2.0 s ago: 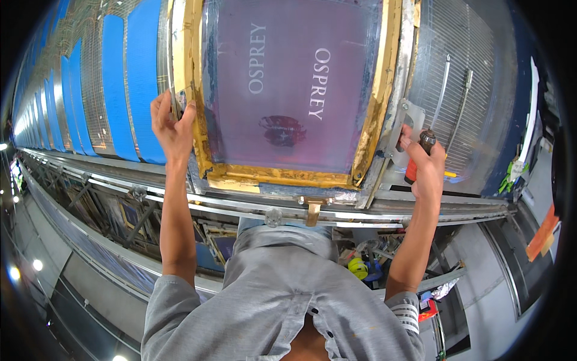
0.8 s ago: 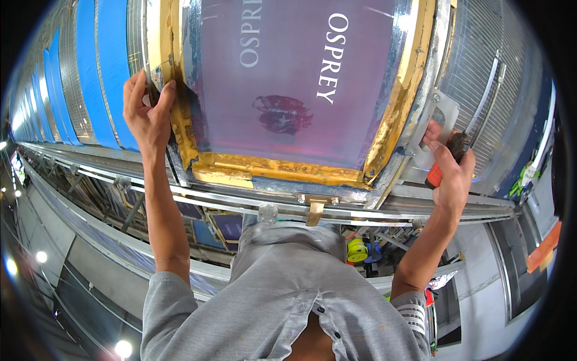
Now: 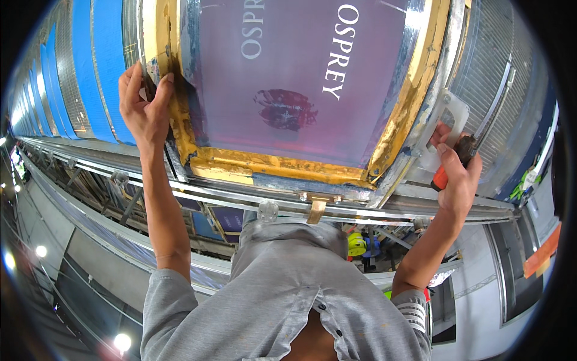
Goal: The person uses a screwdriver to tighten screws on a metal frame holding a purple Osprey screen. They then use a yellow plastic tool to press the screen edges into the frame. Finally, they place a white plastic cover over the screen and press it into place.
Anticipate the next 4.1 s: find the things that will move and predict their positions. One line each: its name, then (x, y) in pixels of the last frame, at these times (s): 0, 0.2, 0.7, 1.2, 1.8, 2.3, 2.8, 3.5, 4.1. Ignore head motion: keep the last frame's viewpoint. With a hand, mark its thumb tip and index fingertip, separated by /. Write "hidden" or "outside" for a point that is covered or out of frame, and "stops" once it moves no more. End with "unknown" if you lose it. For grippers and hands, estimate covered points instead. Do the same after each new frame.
purple Osprey printing screen in metal frame: (296, 45) (296, 45) (295, 43) (295, 41) (300, 38) (299, 42) (300, 42) (313, 52) (313, 52)
screwdriver with orange and black handle: (470, 141) (469, 141) (471, 142) (470, 140) (474, 140) (474, 134) (472, 135) (241, 286) (179, 231)
left hand: (167, 76)/(150, 57) (159, 72)/(142, 57) (285, 109)/(284, 80) (345, 160)/(347, 90) (377, 119)/(358, 36) (379, 86)/(362, 7) (374, 98)/(370, 18) (135, 191)/(139, 191) (138, 191)/(147, 187)
right hand: (442, 148)/(442, 136) (442, 146)/(441, 135) (445, 144)/(444, 132) (445, 142)/(444, 128) (449, 138)/(448, 126) (450, 137)/(450, 126) (450, 136)/(447, 123) (235, 289)/(241, 277) (179, 238)/(181, 230)

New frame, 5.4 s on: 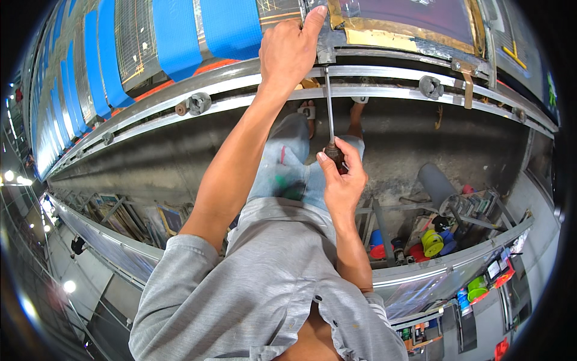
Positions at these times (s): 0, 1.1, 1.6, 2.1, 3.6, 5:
purple Osprey printing screen in metal frame: (406, 9) (406, 9) outside outside outside outside
left hand: (323, 11)/(298, 46) (340, 14)/(316, 28) outside outside outside (469, 5)/outside

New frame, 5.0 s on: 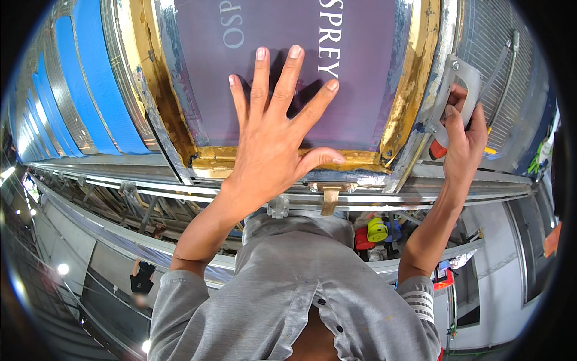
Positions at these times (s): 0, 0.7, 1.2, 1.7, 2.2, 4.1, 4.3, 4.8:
purple Osprey printing screen in metal frame: (284, 27) (284, 9) (286, 1) outside (284, 5) stops
screwdriver with orange and black handle: (470, 113) (485, 93) (486, 75) (495, 67) (503, 91) (479, 86) (470, 78) (471, 80)
left hand: (337, 158)/(331, 89) (338, 153)/(328, 78) (369, 72)/outside (374, 75)/outside (374, 93)/outside (357, 199)/(352, 114) (359, 181)/(351, 95) (360, 179)/(347, 89)
right hand: (452, 106)/(451, 85) (456, 107)/(456, 83) (458, 104)/(458, 79) (463, 103)/(465, 77) (465, 121)/(469, 94) (456, 105)/(459, 85) (452, 102)/(456, 81) (452, 100)/(454, 79)

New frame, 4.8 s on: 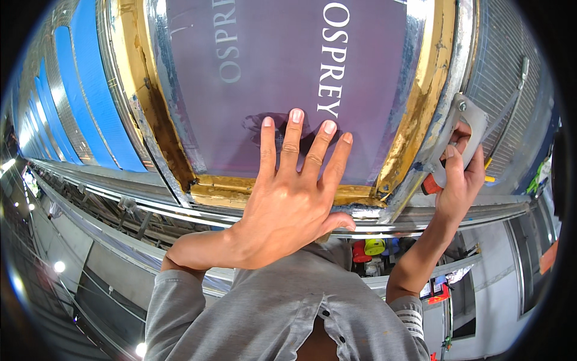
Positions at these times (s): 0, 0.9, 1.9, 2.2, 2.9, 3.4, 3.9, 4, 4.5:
purple Osprey printing screen in metal frame: (284, 45) (271, 101) (258, 103) (293, 107) (271, 107) stops
screwdriver with orange and black handle: (472, 147) (470, 245) (464, 257) (475, 253) (516, 235) stops
yellow T-handle socket wrench: (511, 122) (511, 122) (511, 122) (511, 122) (511, 122) (506, 129) (519, 243) (508, 273) (367, 307)
left hand: (350, 227)/(343, 141) (158, 281)/(130, 261) (141, 275)/(128, 266) (160, 279)/(145, 271) (285, 304)/(296, 306) (278, 293)/(274, 297) (270, 272)/(272, 273) (274, 269)/(279, 265) (285, 296)/(285, 291)
right hand: (450, 147)/(455, 122) (459, 235)/(463, 216) (458, 247)/(461, 228) (484, 243)/(472, 223) (510, 233)/(523, 234) (496, 216)/(508, 206) outside/(480, 358) unknown

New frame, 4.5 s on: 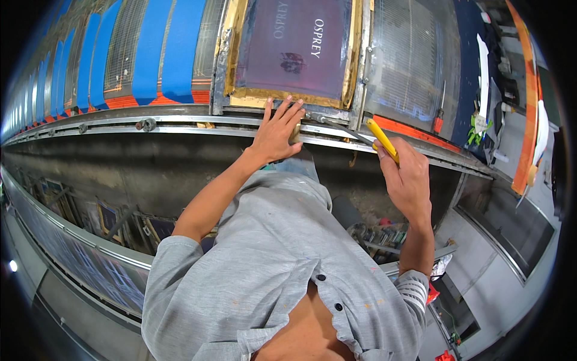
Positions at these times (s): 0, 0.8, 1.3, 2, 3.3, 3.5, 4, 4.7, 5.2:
yellow T-handle socket wrench: (359, 136) (373, 79) (379, 52) (355, 111) (355, 99) (369, 85) (372, 79) (365, 70) (318, 118)
left hand: (299, 143)/(303, 112) (307, 134)/(309, 102) (306, 137)/(307, 104) (300, 147)/(303, 113) (301, 140)/(303, 110) (303, 139)/(306, 107) (311, 137)/(310, 106) (309, 126)/(309, 104) (295, 138)/(295, 114)
right hand: (383, 152)/(384, 146) (376, 131)/(365, 106) (382, 117)/(367, 98) (373, 140)/(367, 124) (370, 146)/(362, 131) (380, 135)/(382, 117) (361, 146)/(365, 148) (352, 134)/(343, 102) (333, 146)/(340, 124)

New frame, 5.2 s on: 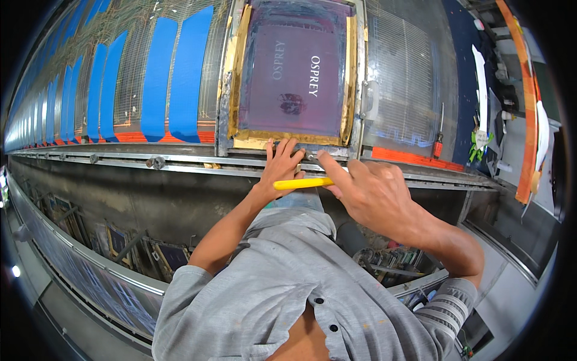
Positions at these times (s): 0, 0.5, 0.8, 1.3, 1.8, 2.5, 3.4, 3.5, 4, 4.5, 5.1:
screwdriver with orange and black handle: (440, 134) (440, 134) (440, 134) (440, 134) (440, 134) (440, 134) (440, 134) (440, 134) (440, 134) (436, 121) (290, 222)
yellow T-handle socket wrench: (320, 171) (355, 170) (353, 192) (322, 190) (311, 183) (313, 189) (319, 182) (324, 180) (317, 164) (338, 160) (343, 163)
left hand: (303, 174)/(302, 152) (317, 171)/(310, 145) (300, 164)/(301, 145) (287, 160)/(288, 150) (287, 158)/(292, 148) (289, 155)/(296, 147) (284, 155)/(291, 147) (286, 154)/(293, 146) (337, 207)/(339, 201) (440, 141)/(438, 125) (292, 232)/(307, 216)
right hand: (335, 189)/(341, 170) (355, 158)/(339, 178) (348, 200)/(345, 190) (333, 201)/(340, 201) (331, 188)/(327, 177) (349, 197)/(345, 186) (355, 182)/(358, 170) (355, 179)/(360, 168) (327, 172)/(328, 162) (347, 183)/(345, 172) (356, 161)/(354, 151)

